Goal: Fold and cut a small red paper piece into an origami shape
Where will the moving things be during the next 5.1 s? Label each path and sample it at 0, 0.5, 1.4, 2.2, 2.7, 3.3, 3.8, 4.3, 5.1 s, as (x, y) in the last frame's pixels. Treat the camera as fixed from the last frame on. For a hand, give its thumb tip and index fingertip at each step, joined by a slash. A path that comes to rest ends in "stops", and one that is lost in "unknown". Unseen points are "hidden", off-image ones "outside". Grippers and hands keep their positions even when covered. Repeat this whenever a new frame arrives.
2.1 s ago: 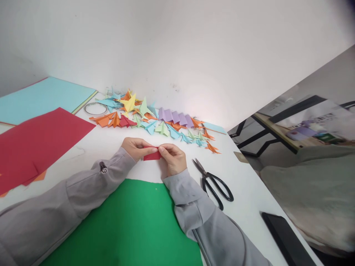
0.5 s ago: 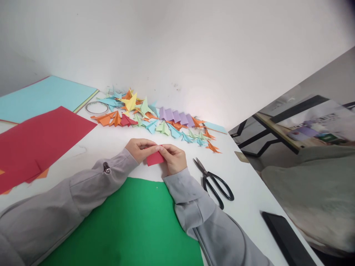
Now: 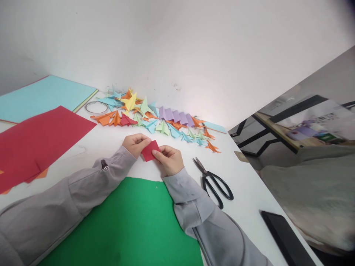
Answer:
small folded red paper: (151, 151) (157, 153) (157, 157) (153, 158) (154, 157) (151, 155) (152, 154) (154, 157) (157, 145)
left hand: (153, 141)/(152, 143) (158, 147)/(155, 144) (158, 149)/(155, 149) (156, 150)/(153, 150) (156, 148)/(154, 149) (157, 143)/(152, 145) (159, 150)/(154, 146) (164, 156)/(156, 155) (157, 140)/(152, 143)
right hand: (152, 151)/(154, 153) (158, 147)/(160, 146) (161, 145)/(161, 152) (156, 147)/(157, 152) (156, 147)/(159, 149) (157, 146)/(159, 152) (160, 144)/(161, 157) (160, 144)/(163, 152) (163, 141)/(164, 150)

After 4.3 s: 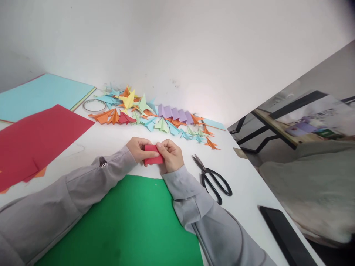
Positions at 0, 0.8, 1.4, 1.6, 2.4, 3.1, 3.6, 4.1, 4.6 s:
small folded red paper: (153, 154) (156, 143) (145, 149) (144, 149) (144, 151) (144, 147) (149, 142) (152, 142) (154, 140)
left hand: (163, 154)/(155, 153) (156, 138)/(150, 141) (158, 143)/(150, 141) (157, 141)/(150, 140) (155, 134)/(149, 140) (150, 128)/(148, 137) (156, 141)/(149, 139) (154, 135)/(153, 138) (160, 149)/(157, 142)
right hand: (158, 142)/(161, 150) (162, 139)/(162, 148) (148, 149)/(153, 154) (152, 146)/(152, 153) (149, 148)/(150, 155) (152, 146)/(151, 152) (156, 143)/(155, 149) (157, 141)/(159, 148) (160, 140)/(160, 148)

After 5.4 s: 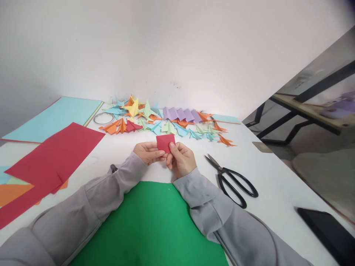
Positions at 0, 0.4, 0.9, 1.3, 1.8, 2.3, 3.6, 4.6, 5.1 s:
small folded red paper: (165, 143) (166, 143) (162, 155) (158, 151) (155, 148) (162, 148) (162, 143) stops
left hand: (167, 152)/(166, 146) (167, 154)/(166, 149) (162, 143)/(161, 144) (160, 140)/(156, 140) (157, 138)/(153, 139) (163, 147)/(162, 140) (161, 145)/(154, 133) (164, 147)/(153, 138) (162, 147)/(158, 146)
right hand: (170, 142)/(173, 153) (172, 141)/(174, 153) (164, 147)/(170, 155) (163, 148)/(164, 147) (164, 149)/(166, 143) (170, 146)/(172, 142) (166, 151)/(164, 146) stops

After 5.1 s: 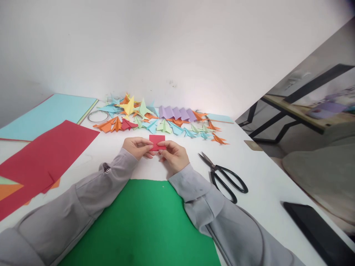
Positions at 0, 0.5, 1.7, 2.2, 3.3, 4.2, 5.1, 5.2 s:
left hand: (157, 146)/(153, 145) (158, 147)/(154, 146) (160, 149)/(158, 148) (163, 147)/(156, 146) (165, 158)/(165, 154) (165, 154)/(166, 154) (165, 155)/(163, 157) (165, 155)/(163, 157)
right hand: (158, 150)/(158, 145) (159, 150)/(160, 147) (161, 143)/(167, 145) (162, 144)/(172, 141) (163, 143)/(171, 141) (162, 144)/(170, 141) (165, 140)/(165, 146) (160, 144)/(163, 148)

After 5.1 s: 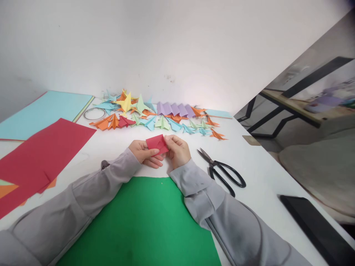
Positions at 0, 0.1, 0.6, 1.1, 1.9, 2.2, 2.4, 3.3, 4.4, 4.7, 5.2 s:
small folded red paper: (157, 145) (156, 144) (157, 145) (157, 145) (157, 146) (155, 148) (155, 148) (157, 153) (163, 149) (165, 145) (159, 143)
left hand: (163, 152)/(161, 154) (163, 152)/(161, 154) (165, 152)/(162, 154) (166, 152)/(161, 153) (166, 153)/(162, 154) (166, 153)/(162, 157) (165, 153)/(161, 157) (166, 159)/(161, 167) (167, 154)/(158, 162) (163, 151)/(155, 157) (160, 145)/(151, 149)
right hand: (163, 137)/(163, 142) (158, 141)/(161, 145) (159, 140)/(162, 148) (162, 137)/(164, 149) (160, 139)/(163, 152) (157, 141)/(163, 154) (156, 142)/(162, 153) (157, 147)/(161, 170) (165, 142)/(171, 158) (166, 139)/(173, 156) (154, 147)/(156, 155)

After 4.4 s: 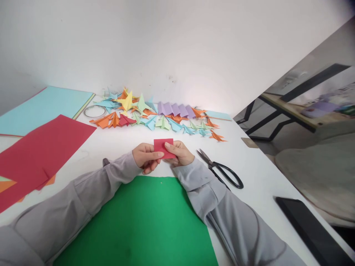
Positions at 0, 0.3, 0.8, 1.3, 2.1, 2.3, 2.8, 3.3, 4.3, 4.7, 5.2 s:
small folded red paper: (164, 149) (166, 145) (159, 143) (160, 144) (159, 146) (159, 146) (156, 149) (155, 151) (155, 142) stops
left hand: (168, 154)/(158, 161) (164, 151)/(156, 156) (161, 144)/(151, 149) (158, 137)/(147, 148) (160, 142)/(156, 147) (158, 140)/(154, 150) (155, 136)/(152, 147) (153, 135)/(144, 151) (155, 139)/(150, 141) (160, 147)/(153, 141) (156, 144)/(153, 137)
right hand: (166, 142)/(172, 158) (167, 139)/(174, 156) (154, 147)/(156, 154) (156, 145)/(162, 160) (148, 151)/(154, 162) (147, 150)/(153, 162) (144, 151)/(151, 162) (142, 153)/(150, 165) (152, 146)/(155, 153) (154, 144)/(156, 147) (156, 142)/(157, 148)

